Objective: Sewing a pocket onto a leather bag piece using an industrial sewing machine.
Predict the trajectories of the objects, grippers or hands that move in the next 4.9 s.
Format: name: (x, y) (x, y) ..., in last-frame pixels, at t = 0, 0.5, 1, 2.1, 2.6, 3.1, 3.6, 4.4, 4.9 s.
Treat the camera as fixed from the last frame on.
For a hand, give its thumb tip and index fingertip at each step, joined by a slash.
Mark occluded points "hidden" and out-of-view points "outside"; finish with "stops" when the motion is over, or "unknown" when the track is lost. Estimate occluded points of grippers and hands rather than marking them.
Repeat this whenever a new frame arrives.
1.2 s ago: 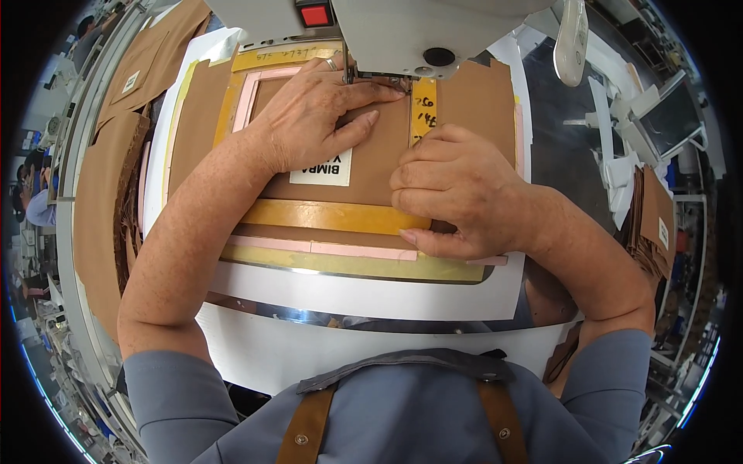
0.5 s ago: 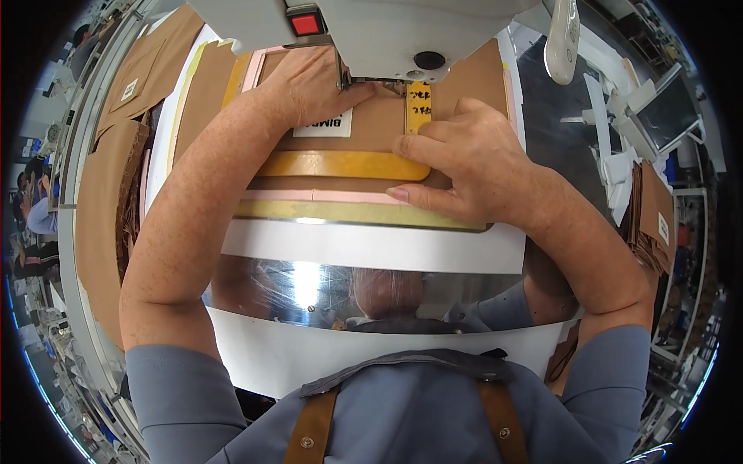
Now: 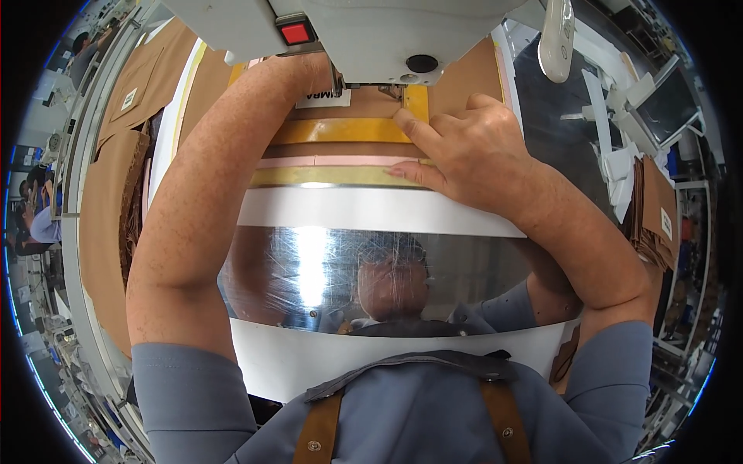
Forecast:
brown bag panel with labelled pocket: (362, 102) (362, 96) (346, 101) (440, 63) (447, 138) (447, 237) (595, 278) (615, 309) (615, 309)
left hand: (365, 58)/(363, 46) (350, 46)/(346, 35) (257, 72)/(253, 62) (306, 142)/(307, 113) (307, 235)/(291, 232) (337, 362)/(328, 361) (461, 415)/(486, 408) (391, 321)/(392, 306) (404, 295)/(406, 274)
right hand: (393, 169)/(411, 128) (411, 150)/(426, 121) (453, 131)/(462, 110) (547, 117)/(567, 102) (576, 178)/(588, 146) (585, 287)/(600, 257) (683, 319)/(692, 298) (621, 209)/(623, 203) (619, 210)/(616, 209)

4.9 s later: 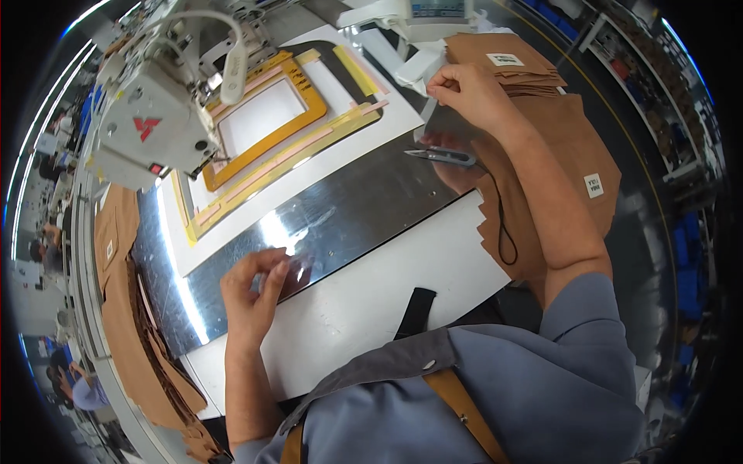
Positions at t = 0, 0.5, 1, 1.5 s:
translucent white strip: (428, 108) (323, 198) (309, 199) (345, 218)
left hand: (284, 262)/(282, 251) (302, 204)/(294, 188) (296, 210)/(293, 216) (294, 205)/(291, 223)
right hand: (430, 93)/(433, 94) (334, 188)/(316, 165) (322, 200)/(333, 190) (310, 217)/(305, 199)

